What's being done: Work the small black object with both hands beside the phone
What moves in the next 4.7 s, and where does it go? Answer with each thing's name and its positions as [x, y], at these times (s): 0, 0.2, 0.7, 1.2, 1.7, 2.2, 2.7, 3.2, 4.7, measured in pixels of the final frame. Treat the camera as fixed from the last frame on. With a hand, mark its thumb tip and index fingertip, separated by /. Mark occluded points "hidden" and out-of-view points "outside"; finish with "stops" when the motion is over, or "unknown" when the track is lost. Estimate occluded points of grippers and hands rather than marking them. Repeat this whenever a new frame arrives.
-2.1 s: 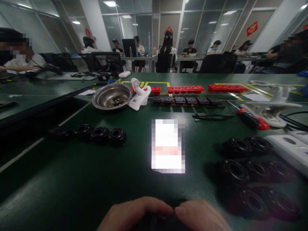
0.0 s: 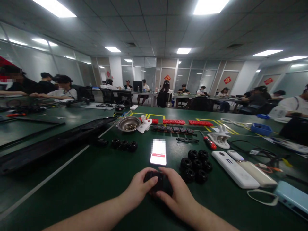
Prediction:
right hand: [160, 191]/[159, 170] [163, 183]/[160, 176] [163, 184]/[160, 175] [162, 184]/[160, 173] [162, 184]/[160, 175] [161, 185]/[159, 178] [162, 186]/[159, 174] stops

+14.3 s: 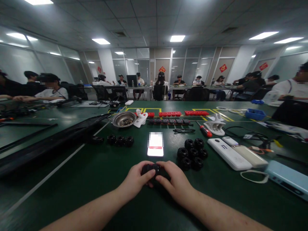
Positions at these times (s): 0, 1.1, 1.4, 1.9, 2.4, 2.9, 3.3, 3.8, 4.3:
left hand: [156, 169]/[156, 166] [155, 169]/[156, 167] [156, 171]/[156, 167] [156, 170]/[156, 166] [155, 169]/[155, 166] [156, 169]/[155, 166] [155, 168]/[155, 166] [155, 168]/[155, 165] [160, 187]/[161, 166]

